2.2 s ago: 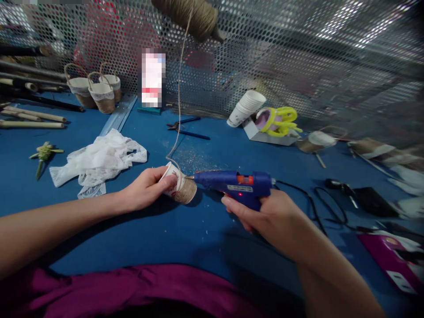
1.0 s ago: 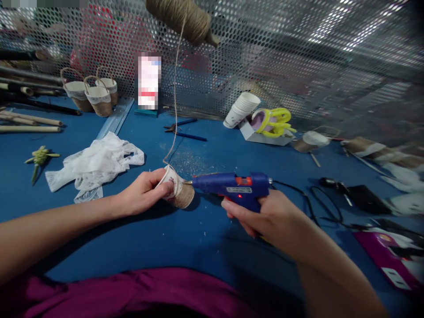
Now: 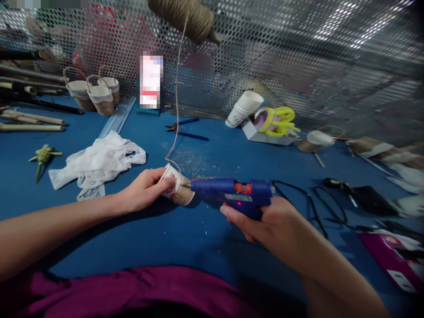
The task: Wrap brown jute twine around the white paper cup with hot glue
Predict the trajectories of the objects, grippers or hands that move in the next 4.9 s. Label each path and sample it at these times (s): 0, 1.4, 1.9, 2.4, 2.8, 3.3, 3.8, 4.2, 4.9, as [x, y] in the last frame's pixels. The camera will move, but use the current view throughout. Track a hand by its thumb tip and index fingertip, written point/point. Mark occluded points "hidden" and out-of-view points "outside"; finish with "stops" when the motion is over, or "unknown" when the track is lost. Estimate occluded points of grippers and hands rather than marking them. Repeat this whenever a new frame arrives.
white paper cup partly wrapped in twine: [179, 187] [179, 186] [178, 185] [179, 187] [180, 188] [182, 188] [187, 200] [183, 192] [186, 197]
blue hot glue gun: [238, 193] [237, 188] [235, 193] [234, 183] [233, 173] [220, 154] stops
brown jute twine strand: [178, 125] [178, 125] [178, 125] [178, 125] [178, 125] [178, 125] [184, 130] [189, 131] [188, 131]
left hand: [176, 178]/[181, 186] [176, 177]/[181, 185] [176, 176]/[180, 184] [175, 179]/[178, 188] [176, 180]/[179, 189] [175, 182]/[180, 188] [180, 200]/[177, 212] [179, 179]/[180, 188] [181, 188]/[185, 199]
right hand: [222, 208]/[251, 234] [221, 201]/[245, 222] [219, 207]/[238, 224] [220, 198]/[246, 221] [219, 186]/[236, 210] [218, 155]/[225, 163] [182, 161]/[170, 182] [201, 160]/[199, 162] [194, 164]/[192, 164]

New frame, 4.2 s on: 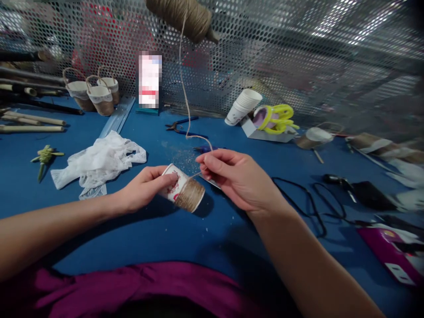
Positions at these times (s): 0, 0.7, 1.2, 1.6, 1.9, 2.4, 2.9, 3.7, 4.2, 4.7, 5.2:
white paper cup partly wrapped in twine: [184, 189] [186, 194] [187, 195] [187, 194] [187, 193] [178, 175] [179, 172] [182, 182] stops
blue hot glue gun: [207, 150] [207, 150] [207, 150] [207, 150] [207, 150] [207, 150] [207, 150] [207, 150] [207, 150] [207, 150] [223, 148]
brown jute twine strand: [189, 129] [188, 129] [185, 129] [183, 128] [181, 128] [176, 122] stops
left hand: [179, 177]/[181, 185] [181, 185]/[185, 196] [179, 188]/[185, 198] [178, 187]/[184, 198] [179, 182]/[184, 190] [172, 162]/[176, 172] [172, 168]/[180, 173] [181, 185]/[186, 181] [180, 193]/[185, 189] [180, 191]/[184, 187] [180, 190]/[184, 186]
right hand: [200, 158]/[199, 160] [194, 161]/[192, 161] [188, 166]/[187, 168] [185, 169]/[184, 173] [184, 169]/[182, 175] [177, 184]/[183, 163] [188, 173]/[188, 161] [211, 171]/[207, 170] [214, 166]/[215, 169] [218, 160]/[219, 169] [225, 162]/[229, 155]

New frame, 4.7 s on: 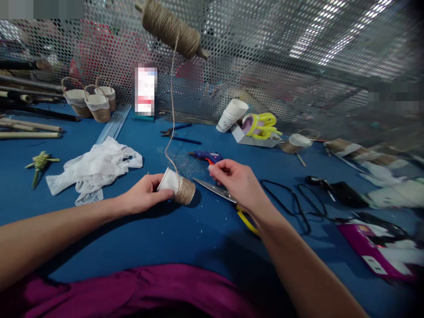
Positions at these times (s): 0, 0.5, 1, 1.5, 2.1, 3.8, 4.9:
white paper cup partly wrapped in twine: [177, 187] [177, 186] [173, 179] stops
blue hot glue gun: [210, 157] [215, 153] [220, 175] [220, 180] [220, 186] [223, 184] [219, 189]
left hand: [176, 193]/[179, 190] [175, 192]/[179, 189] [171, 185]/[172, 182] [172, 185]/[176, 181] stops
right hand: [210, 164]/[212, 172] [217, 166]/[221, 159] [208, 186]/[210, 193] [209, 191]/[220, 206] [216, 199]/[211, 206] [223, 200]/[209, 202] [224, 197]/[211, 199]

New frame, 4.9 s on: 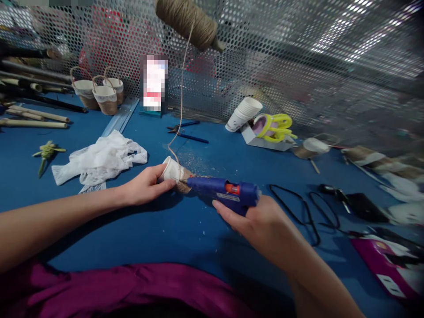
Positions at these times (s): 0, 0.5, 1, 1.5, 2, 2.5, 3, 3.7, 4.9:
white paper cup partly wrapped in twine: [177, 176] [179, 178] [179, 179] [178, 176] [179, 177] [179, 178] [178, 177] [179, 178] [185, 185]
blue hot glue gun: [227, 192] [231, 183] [228, 179] [229, 189] [231, 183] [229, 179] [230, 185] [228, 163] [216, 154]
brown jute twine strand: [181, 122] [181, 122] [181, 122] [181, 122] [181, 122] [181, 122] [181, 122] [181, 122] [194, 120]
left hand: [176, 181]/[181, 177] [174, 185]/[179, 183] [175, 186]/[179, 183] [176, 182]/[180, 177] [175, 185]/[178, 182] [174, 186]/[178, 183] [175, 184]/[180, 178] [174, 186]/[179, 181] [180, 190]/[181, 189]
right hand: [231, 200]/[216, 201] [218, 192]/[221, 202] [217, 189]/[222, 201] [216, 200]/[222, 212] [216, 192]/[223, 203] [216, 190]/[223, 203] [216, 194]/[225, 207] [219, 172]/[221, 175] [200, 160]/[202, 158]

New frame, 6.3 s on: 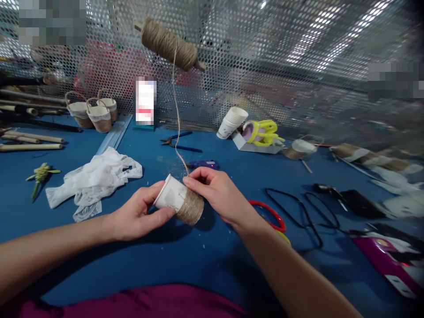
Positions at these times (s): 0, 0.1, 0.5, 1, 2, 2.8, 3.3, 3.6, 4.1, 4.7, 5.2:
white paper cup partly wrapped in twine: [180, 200] [181, 201] [174, 188] [171, 182] [174, 188] [174, 194] [172, 198] [171, 196] stops
blue hot glue gun: [206, 165] [206, 165] [206, 165] [206, 165] [206, 165] [208, 167] [225, 165] [228, 174] [219, 197] stops
brown jute twine strand: [178, 139] [177, 139] [168, 134] stops
left hand: [173, 209]/[180, 206] [174, 210]/[181, 205] [171, 195]/[175, 190] [169, 187]/[172, 182] [175, 195]/[178, 187] [173, 202]/[179, 195] [174, 191]/[173, 202] [175, 192]/[168, 203] [166, 179]/[171, 193] stops
right hand: [183, 178]/[186, 184] [184, 175]/[186, 183] [197, 166]/[198, 172] [202, 180]/[208, 196] [188, 198]/[190, 182] [217, 179]/[218, 175] [216, 178]/[217, 180] [212, 189]/[208, 191] [208, 206]/[214, 215] [209, 212]/[211, 217] [210, 209]/[211, 213]

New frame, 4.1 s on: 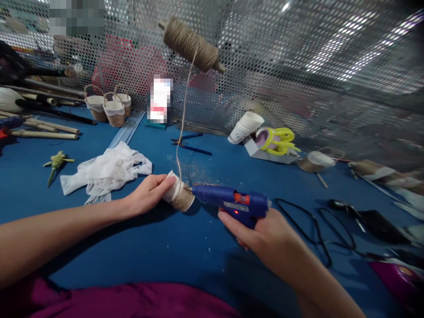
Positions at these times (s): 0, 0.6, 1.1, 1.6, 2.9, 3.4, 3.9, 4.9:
blue hot glue gun: [233, 201] [230, 207] [232, 205] [232, 207] hidden [233, 194] [234, 204] [230, 192]
right hand: [219, 209]/[224, 219] [219, 216]/[221, 220] [221, 213]/[221, 217] [227, 216]/[220, 218] unknown

